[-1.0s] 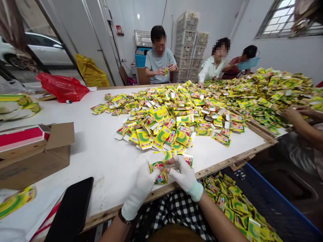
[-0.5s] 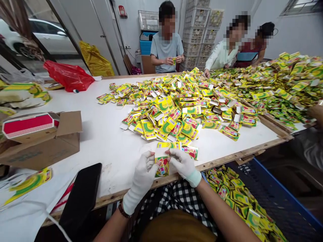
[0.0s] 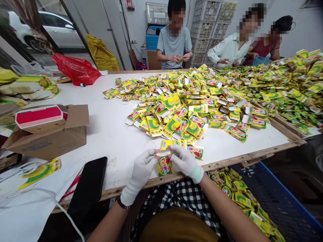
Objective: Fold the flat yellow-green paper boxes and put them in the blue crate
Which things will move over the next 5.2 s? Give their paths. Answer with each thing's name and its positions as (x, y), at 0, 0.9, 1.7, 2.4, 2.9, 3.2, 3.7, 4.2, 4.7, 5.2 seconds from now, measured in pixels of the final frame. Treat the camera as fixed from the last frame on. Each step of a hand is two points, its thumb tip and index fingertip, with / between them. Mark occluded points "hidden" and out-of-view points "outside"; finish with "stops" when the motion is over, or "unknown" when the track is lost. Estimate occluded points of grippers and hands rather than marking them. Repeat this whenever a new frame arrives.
yellow-green paper box: (173, 145) (173, 145) (173, 145) (171, 153) (172, 162) (172, 161) (174, 163) (180, 160) hidden hidden
yellow-green paper box: (195, 152) (195, 152) (195, 152) (195, 152) (195, 152) (195, 152) (195, 152) (195, 152) (194, 148) (174, 160)
left hand: (160, 157)/(159, 150) (159, 164)/(163, 161) (161, 169)/(166, 166) (168, 148)/(170, 147) (166, 157)/(168, 155) (168, 154)/(168, 149) (168, 155)/(169, 155) (171, 147)/(177, 145) (192, 149)/(191, 149) (171, 159)/(169, 149)
right hand: (169, 157)/(165, 150) (173, 163)/(168, 164) (171, 165)/(167, 165) (184, 154)/(184, 147) (177, 156)/(175, 154) (177, 153)/(175, 147) (177, 153)/(176, 156) (189, 156)/(188, 154) (205, 157)/(199, 161) (181, 158)/(178, 151)

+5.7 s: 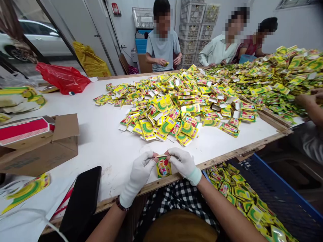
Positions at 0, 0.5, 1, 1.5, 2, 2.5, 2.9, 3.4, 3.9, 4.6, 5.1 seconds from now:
yellow-green paper box: (163, 166) (163, 168) (251, 188) hidden hidden hidden hidden hidden hidden hidden hidden
yellow-green paper box: (166, 128) (166, 128) (166, 128) (170, 155) (166, 162) (166, 162) (166, 165) (165, 166) (165, 169) hidden hidden
yellow-green paper box: (147, 129) (147, 129) (147, 129) (147, 129) (147, 129) (147, 129) (147, 129) (147, 129) (147, 129) (156, 147) (162, 163)
left hand: (157, 159)/(157, 156) (155, 166)/(160, 165) (164, 137)/(163, 129) (161, 150)/(159, 146) (166, 162)/(159, 150) (164, 159)/(157, 150) (162, 158)/(161, 153) (161, 156)/(161, 155) (158, 173)/(163, 169) (156, 144)/(158, 141) (162, 159)/(157, 150)
right hand: (168, 158)/(165, 156) (170, 163)/(166, 165) (208, 149)/(193, 152) (171, 160)/(167, 151) (171, 163)/(173, 148) unknown

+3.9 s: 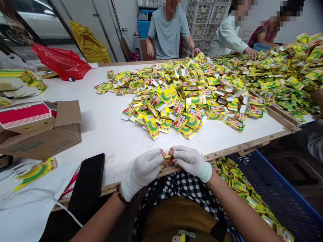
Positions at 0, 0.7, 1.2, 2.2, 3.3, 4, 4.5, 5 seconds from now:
yellow-green paper box: (152, 126) (161, 137) (165, 153) (164, 160) (164, 160) (167, 156) (165, 155) (268, 177)
left hand: (160, 163)/(165, 160) (159, 135)/(161, 132) (164, 150)/(159, 140) (162, 151)/(162, 148) (158, 163)/(161, 156) (162, 155)/(158, 143) (160, 154)/(162, 150) (143, 127)/(137, 120)
right hand: (174, 160)/(168, 155) (175, 149)/(175, 138) (170, 153)/(171, 142) (168, 150)/(166, 152) (171, 161)/(165, 152) (167, 151)/(160, 151) (173, 152)/(169, 146) (213, 139)/(196, 141)

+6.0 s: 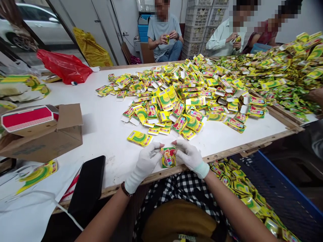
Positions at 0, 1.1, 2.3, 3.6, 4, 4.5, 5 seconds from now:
yellow-green paper box: (140, 138) (140, 138) (166, 154) (169, 159) (164, 154) (166, 157) (167, 156)
left hand: (164, 152)/(163, 146) (161, 163)/(167, 163) (168, 152)/(166, 150) (171, 160)/(173, 154) (169, 150)/(169, 144) (161, 153)/(158, 145) (163, 150)/(161, 143)
right hand: (175, 151)/(173, 145) (176, 159)/(171, 158) (170, 150)/(169, 150) (175, 159)/(166, 153) (178, 143)/(177, 134) (172, 151)/(172, 145) (171, 149)/(168, 143)

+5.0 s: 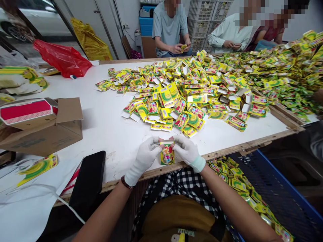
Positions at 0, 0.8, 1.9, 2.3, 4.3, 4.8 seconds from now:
left hand: (164, 147)/(162, 140) (162, 157)/(165, 150) (166, 153)/(168, 148) (169, 147)/(166, 140) (181, 149)/(181, 141) (176, 149)/(177, 144)
right hand: (172, 146)/(169, 140) (172, 151)/(168, 152) (173, 152)/(173, 153) (172, 149)/(172, 143) (186, 144)/(179, 135) (181, 149)/(177, 145)

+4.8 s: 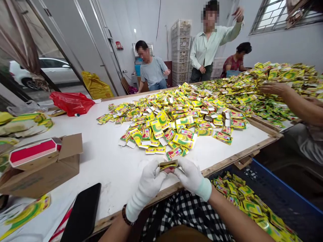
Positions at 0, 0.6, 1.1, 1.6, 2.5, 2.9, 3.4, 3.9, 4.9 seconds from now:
yellow-green paper box: (169, 165) (166, 175) (166, 177) (166, 179) (277, 206) hidden hidden hidden hidden
yellow-green paper box: (177, 153) (177, 153) (177, 153) (177, 153) (176, 161) (176, 165) (164, 171) (164, 175) (160, 179)
left hand: (167, 169)/(168, 165) (161, 170)/(160, 167) (161, 170)/(163, 169) (161, 181)/(166, 177) unknown
right hand: (172, 169)/(168, 165) (171, 171)/(169, 164) (169, 166)/(166, 168) (174, 175)/(167, 176) (210, 157)/(194, 160) (175, 162)/(176, 153) (171, 170)/(171, 161) (168, 168)/(166, 158) (168, 186)/(158, 180)

